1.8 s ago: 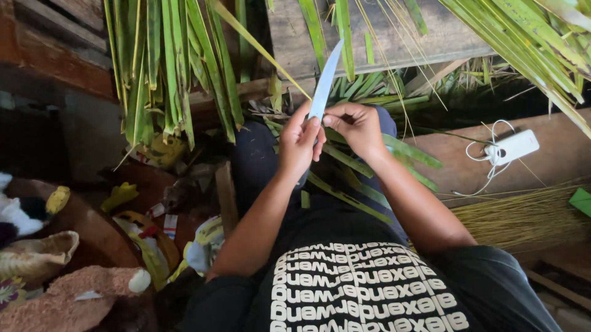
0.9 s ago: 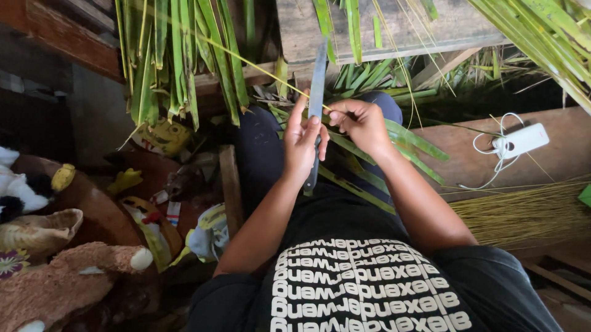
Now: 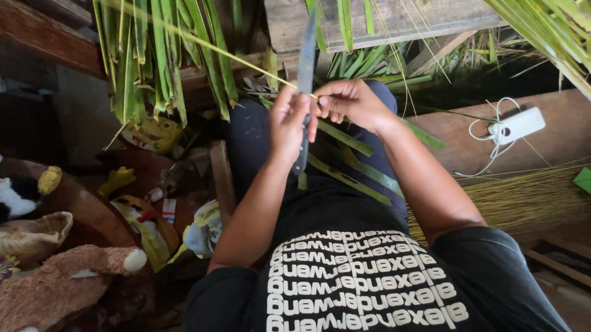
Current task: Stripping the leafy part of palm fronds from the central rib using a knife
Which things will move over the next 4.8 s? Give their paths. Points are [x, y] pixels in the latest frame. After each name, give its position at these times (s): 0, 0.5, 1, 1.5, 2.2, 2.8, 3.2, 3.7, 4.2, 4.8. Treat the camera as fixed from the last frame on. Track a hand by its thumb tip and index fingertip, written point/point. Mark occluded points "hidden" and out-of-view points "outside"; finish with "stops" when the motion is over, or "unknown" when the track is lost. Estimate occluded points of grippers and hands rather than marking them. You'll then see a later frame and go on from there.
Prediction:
kitchen knife with black handle: [304, 94] [286, 78] [317, 87] [319, 100] [324, 109] [306, 106] [311, 107] [295, 102] [331, 117] [323, 108]
thin yellow palm rib: [222, 52] [196, 57] [237, 49] [228, 34] [239, 30] [245, 49] [259, 55] [261, 63] [284, 59] [298, 74]
left hand: [304, 94]/[308, 87] [284, 87]/[294, 84] [314, 97]/[322, 97] [320, 105]/[312, 76] [324, 111]/[312, 81] [307, 109]/[291, 77] [311, 111]/[303, 84] [295, 106]/[285, 81] [331, 124]/[321, 91] [323, 113]/[314, 86]
right hand: [320, 102]/[315, 99] [333, 99]/[328, 102] [330, 88]/[319, 79] [331, 108]/[327, 100] [336, 109]/[331, 104] [336, 115]/[334, 110] [339, 116]/[336, 114] [338, 122]/[335, 119] [336, 109]/[333, 106] [341, 115]/[337, 109]

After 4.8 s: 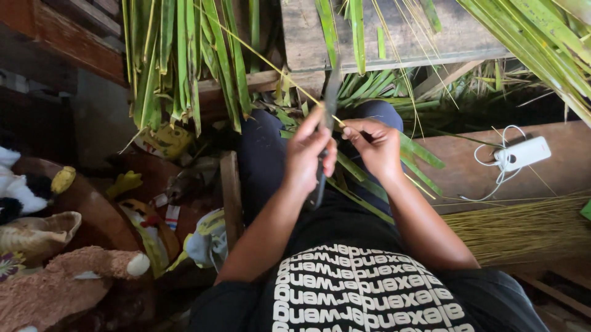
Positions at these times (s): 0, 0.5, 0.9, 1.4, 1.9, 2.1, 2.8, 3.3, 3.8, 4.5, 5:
kitchen knife with black handle: [328, 124] [312, 113] [299, 107] [301, 110] [347, 139] [345, 138] [324, 122] [334, 129] [317, 118] [321, 116] [337, 130]
thin yellow palm rib: [305, 92] [319, 107] [323, 113] [330, 116] [325, 105] [323, 103] [333, 116] [323, 105] [331, 117] [335, 113] [343, 112]
left hand: [328, 130]/[320, 104] [313, 118]/[302, 95] [298, 112]/[285, 90] [301, 115]/[288, 92] [347, 146]/[338, 114] [345, 144]/[338, 114] [323, 128]/[316, 103] [333, 133]/[326, 105] [318, 123]/[310, 99] [320, 120]/[316, 101] [338, 134]/[330, 104]
right hand: [345, 132]/[341, 126] [349, 134]/[345, 129] [350, 135]/[346, 131] [351, 133]/[348, 130] [354, 129]/[350, 125] [354, 131]/[349, 127] [351, 133]/[348, 129] [348, 128]/[346, 124] [350, 135]/[347, 131] [347, 124]/[345, 124] [351, 120]/[347, 118]

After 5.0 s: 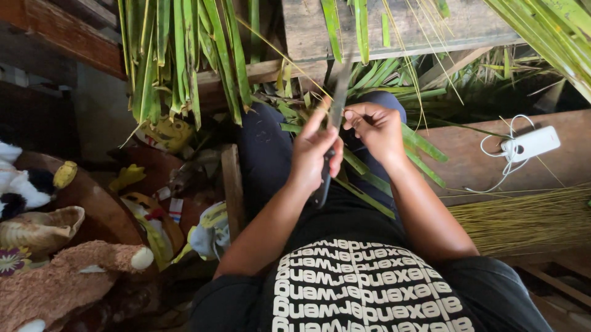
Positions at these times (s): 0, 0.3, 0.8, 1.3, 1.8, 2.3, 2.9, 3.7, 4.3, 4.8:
kitchen knife with black handle: [334, 125] [336, 124] [322, 115] [335, 126] [328, 122] [320, 115] [334, 125] [331, 124] [333, 124] [326, 119]
thin yellow palm rib: [340, 106] [343, 111] [343, 117] [345, 112] [346, 118] [347, 118] [356, 116] [363, 122] [367, 126] [371, 132]
left hand: [335, 129]/[326, 99] [336, 129]/[329, 102] [322, 120]/[315, 94] [335, 131]/[328, 103] [330, 127]/[321, 100] [320, 120]/[312, 94] [335, 130]/[325, 100] [331, 126]/[324, 100] [335, 128]/[327, 99] [327, 122]/[319, 94]

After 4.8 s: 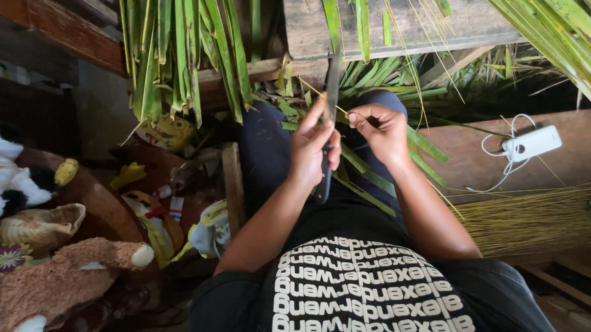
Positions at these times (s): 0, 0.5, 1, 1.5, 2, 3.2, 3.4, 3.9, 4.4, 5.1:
kitchen knife with black handle: [330, 119] [328, 117] [310, 109] [341, 129] [330, 123] [309, 114] [335, 122] [371, 107] [453, 131] [507, 209]
thin yellow palm rib: [374, 133] [376, 134] [375, 133] [377, 129] [373, 134] [370, 134] [372, 131] [416, 148] [535, 115] outside
left hand: [331, 122]/[322, 94] [328, 121]/[320, 95] [311, 113]/[299, 87] [343, 133]/[335, 100] [332, 127]/[322, 96] [321, 119]/[316, 100] [339, 135]/[337, 116] [374, 120]/[376, 96] [451, 147]/[458, 141] [512, 209]/[516, 213]
right hand: [350, 118]/[350, 119] [344, 120]/[345, 114] [350, 119]/[349, 118] [347, 114]/[346, 110] [345, 115]/[344, 112] [350, 118]/[347, 117] [351, 117]/[349, 116] [389, 128]/[387, 127] [522, 140]/[517, 135] outside

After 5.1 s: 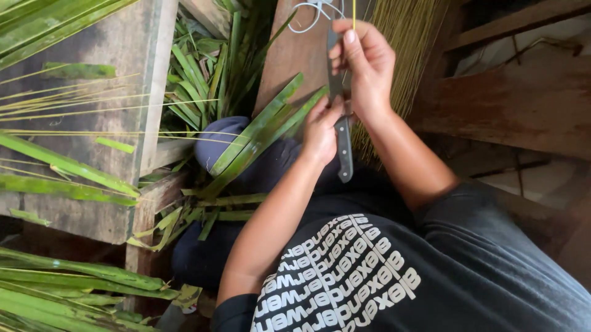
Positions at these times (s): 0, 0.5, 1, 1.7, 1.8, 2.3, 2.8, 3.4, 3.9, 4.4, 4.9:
kitchen knife with black handle: [339, 103] [354, 97] [352, 94] [233, 162] [225, 177] [166, 239] [103, 293] [111, 275] [143, 239] [161, 215] [183, 206]
thin yellow palm rib: [354, 26] [397, 11] hidden hidden hidden hidden hidden hidden hidden hidden hidden
green palm leaflet: hidden hidden hidden hidden hidden hidden [28, 314] [43, 276] [61, 281] [62, 258] [89, 246]
left hand: [341, 100]/[348, 95] [358, 102]/[364, 100] [357, 100]/[363, 98] [248, 168]/[251, 171] [247, 188]/[245, 187] [181, 241]/[188, 247] [122, 285]/[96, 288] [123, 278]/[112, 273] [147, 247]/[134, 239] [166, 225]/[157, 211] [182, 213]/[176, 200]
right hand: [345, 35]/[335, 26] [393, 17]/[379, 11] [405, 27]/[444, 17] [218, 170]/[222, 165] [210, 171]/[215, 170] [159, 206]/[167, 219] [139, 258]/[140, 253] [127, 263]/[119, 254] [167, 235]/[160, 227] [172, 210]/[165, 210] [181, 212]/[184, 212]

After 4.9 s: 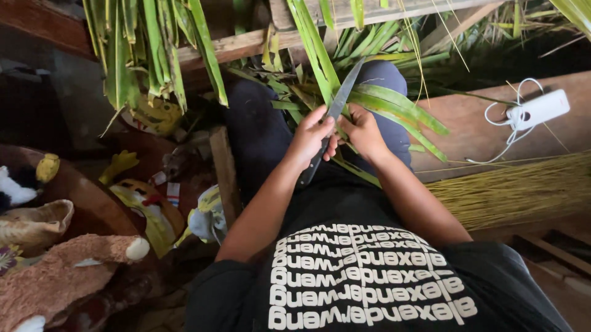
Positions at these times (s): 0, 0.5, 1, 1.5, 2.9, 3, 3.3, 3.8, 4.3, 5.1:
kitchen knife with black handle: [332, 115] [337, 116] [339, 115] [335, 111] [339, 107] [339, 107] [338, 105] [337, 113] [335, 105] [336, 100]
green palm leaflet: [319, 63] [317, 66] [316, 64] [319, 63] [312, 63] [312, 62] [314, 63] [329, 62] stops
left hand: [332, 118]/[328, 105] [332, 123]/[332, 101] [330, 124]/[332, 102] [327, 120]/[331, 100] [335, 114]/[335, 95] [335, 113]/[335, 94] [332, 111]/[334, 95] [331, 122]/[334, 91] [329, 117]/[332, 91] [330, 107]/[331, 85]
right hand: [334, 118]/[333, 119] [340, 114]/[335, 114] [342, 112]/[339, 112] [340, 111]/[340, 114] [349, 109]/[350, 119] [349, 109]/[348, 116] [351, 109]/[346, 115] [351, 108]/[344, 105] [349, 107]/[340, 107] [347, 105]/[340, 110]

